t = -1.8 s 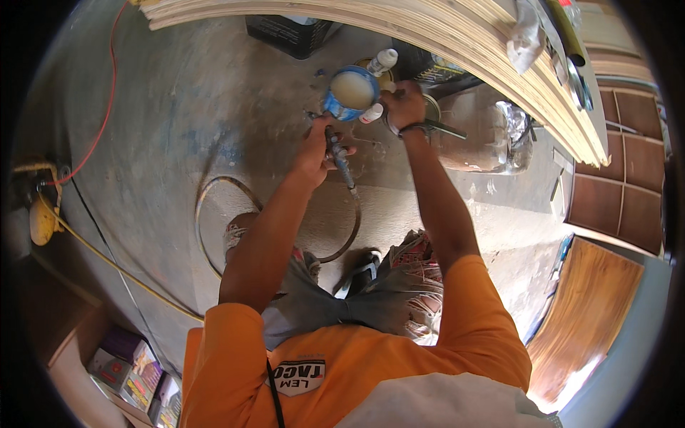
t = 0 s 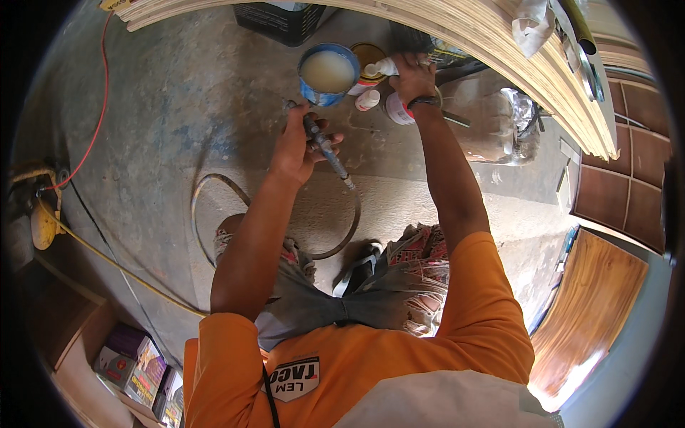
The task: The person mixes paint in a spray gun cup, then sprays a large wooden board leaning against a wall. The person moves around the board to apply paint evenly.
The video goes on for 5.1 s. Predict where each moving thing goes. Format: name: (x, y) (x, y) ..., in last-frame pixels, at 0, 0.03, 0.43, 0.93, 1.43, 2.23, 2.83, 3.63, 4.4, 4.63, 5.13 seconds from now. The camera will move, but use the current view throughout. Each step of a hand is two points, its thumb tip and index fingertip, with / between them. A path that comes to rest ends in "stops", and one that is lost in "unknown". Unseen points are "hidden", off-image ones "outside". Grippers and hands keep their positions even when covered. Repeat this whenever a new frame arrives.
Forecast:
spray gun with blue cup: (317, 105) (317, 105) (317, 106) (317, 106) (318, 106) (316, 106) (323, 104) (340, 111) (320, 104) (315, 103) (330, 104)
small white bottle cap: hidden hidden hidden hidden (373, 70) (370, 71) (390, 67) hidden (379, 69) stops
small white plastic bottle: (381, 67) (382, 67) (381, 67) (382, 67) (391, 45) (379, 47) stops
left hand: (304, 102)/(314, 117) (304, 102)/(315, 117) (303, 104)/(314, 118) (304, 104)/(314, 119) (303, 104)/(314, 119) (306, 104)/(316, 118) (309, 103)/(320, 118) (335, 103)/(340, 116) (308, 102)/(317, 115) (307, 104)/(317, 117) (323, 103)/(333, 119)
right hand: (395, 79)/(394, 58) (395, 79)/(394, 59) (396, 79)/(392, 58) (397, 79)/(394, 58) (378, 51)/(396, 41) (364, 76)/(379, 68) (382, 75)/(397, 66) (377, 72)/(369, 58) (370, 76)/(385, 68) (364, 75)/(385, 66) (449, 110)/(441, 115)

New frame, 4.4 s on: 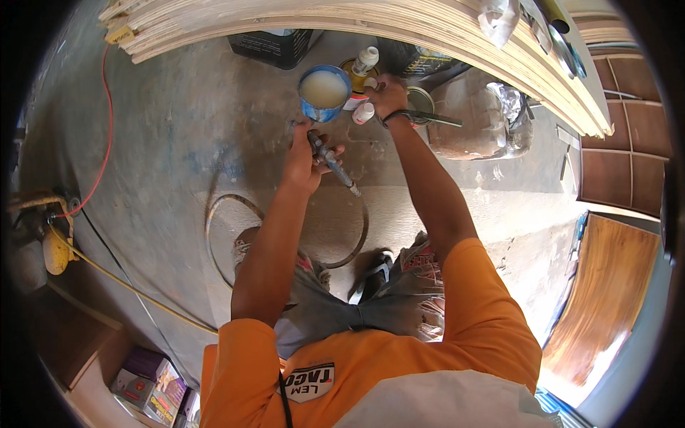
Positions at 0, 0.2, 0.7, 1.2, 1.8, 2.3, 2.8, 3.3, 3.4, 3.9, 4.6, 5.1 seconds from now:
spray gun with blue cup: (318, 121) (314, 121) (328, 120) (345, 122) (352, 129) (358, 138) (347, 133) (352, 133) (355, 132) (362, 137) stops
air hose: (360, 245) (361, 249) (369, 248) (371, 248) (374, 252) (374, 263) (367, 265) (369, 266) (370, 267) (382, 256) stops
green stirring stick: (433, 118) (433, 118) (445, 120) (470, 114) (514, 122) (636, 233) (613, 217) (608, 217) (607, 222) (625, 217) (573, 156) (574, 157)
left hand: (307, 120)/(317, 132) (306, 122)/(317, 133) (321, 120)/(332, 134) (335, 121)/(344, 135) (345, 128)/(352, 142) (352, 137)/(359, 146) (341, 135)/(352, 146) (351, 154)/(352, 147) (353, 148)/(353, 143) (352, 143)/(355, 145) (362, 138)/(366, 153) (361, 137)/(364, 151)
right hand: (363, 90)/(377, 80) (358, 89)/(376, 79) (442, 113)/(436, 119) (458, 114)/(458, 115) (526, 125)/(515, 125) (449, 118)/(460, 119) (434, 116)/(444, 114) (433, 114)/(445, 113) (435, 116)/(448, 115) (451, 114)/(457, 111) stops

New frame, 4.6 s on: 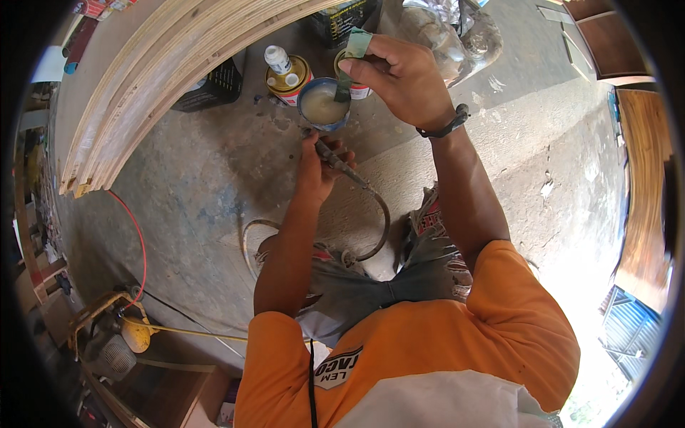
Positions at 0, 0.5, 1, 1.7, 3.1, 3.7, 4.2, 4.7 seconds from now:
spray gun with blue cup: (320, 128) (318, 129) (319, 130) (316, 131) (316, 130) (314, 130) (299, 128) (296, 129)
green stirring stick: (350, 65) (337, 72) (345, 61) (343, 65) (338, 74) (346, 72) (366, 55) (383, 45)
left hand: (312, 131)/(328, 141) (311, 132)/(325, 140) (310, 133)/(324, 141) (308, 134)/(322, 141) (306, 133)/(322, 142) (306, 134)/(319, 141) (291, 132)/(308, 139) (287, 134)/(304, 140)
right hand: (344, 67)/(350, 62) (341, 71)/(345, 63) (344, 67)/(347, 58) (339, 71)/(344, 61) (338, 75)/(341, 67) (348, 71)/(347, 64) (390, 43)/(389, 41) (423, 27)/(420, 29)

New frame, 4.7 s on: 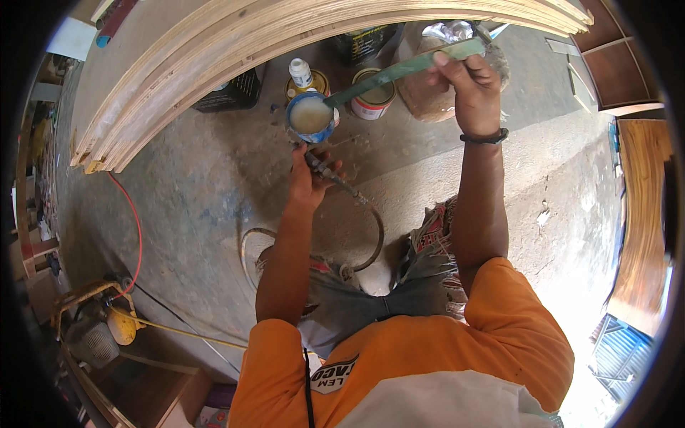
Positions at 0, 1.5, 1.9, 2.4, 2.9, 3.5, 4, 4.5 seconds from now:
round metal can lid: hidden outside outside (412, 74) (374, 83) stops
right hand: (441, 57)/(438, 58) (472, 37)/(483, 38) outside (443, 79)/(444, 78) (368, 105)/(367, 99) (465, 38)/(473, 38) (468, 36)/(472, 37) (464, 35)/(470, 31)

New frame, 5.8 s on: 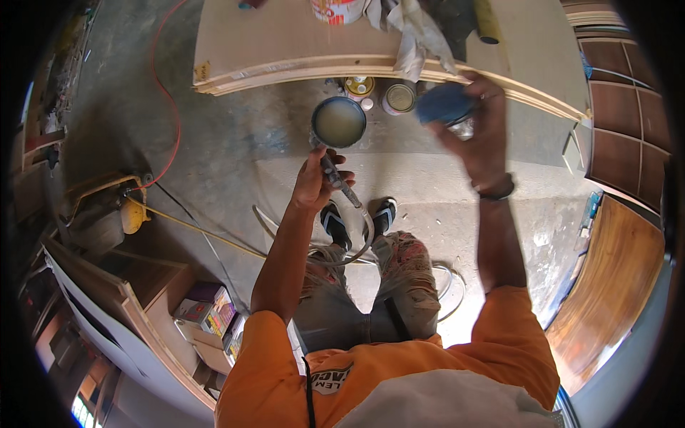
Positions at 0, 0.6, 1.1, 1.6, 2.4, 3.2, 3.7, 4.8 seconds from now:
spray gun with blue cup: (331, 146) (327, 213) (466, 316) (560, 346) (573, 366) (556, 393) (550, 400) hidden
air hose: (369, 238) (333, 327) (396, 369) (517, 373) (568, 366) (543, 390) (546, 396) (555, 394)
blue spray cup lid: (445, 104) (447, 325) hidden hidden (578, 394) (556, 400) (550, 407) hidden
left hand: (318, 143)/(333, 151) (317, 198)/(340, 209) (486, 313)/(474, 303) (579, 341)/(563, 338) (576, 368)/(571, 362) (558, 394)/(554, 392) (555, 398)/(550, 396) (541, 363)/(537, 362)
right hand: (432, 121)/(467, 82) (375, 309)/(437, 272) (509, 386)/(560, 357) (574, 381)/(586, 376) (574, 387)/(578, 391) (556, 390)/(552, 393) (551, 395)/(550, 397) (573, 409)/(574, 408)

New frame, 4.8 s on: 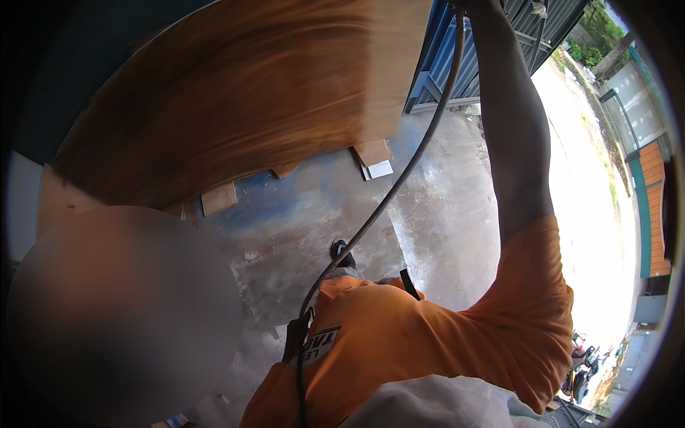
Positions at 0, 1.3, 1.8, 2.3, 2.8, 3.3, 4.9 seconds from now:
spray gun with blue cup: hidden (377, 149) (394, 110) (438, 8) (427, 40) (392, 126) (456, 7)
air hose: (387, 199) (369, 231) (380, 236) (402, 179) (399, 186) (377, 225) (403, 156)
blue spray cup lid: hidden (383, 136) (405, 93) outside (449, 22) (403, 113) outside
left hand: (307, 317)/(306, 331) (320, 330)/(320, 341) (311, 321)/(310, 319) (311, 291)/(309, 296) (320, 294)/(319, 303) (317, 323)/(316, 318) (323, 282)/(320, 288)
right hand: outside (370, 156)/(373, 151) (388, 122)/(391, 112) (424, 20)/(424, 16) (416, 52)/(418, 47) (386, 137)/(389, 129) (445, 16)/(443, 13)

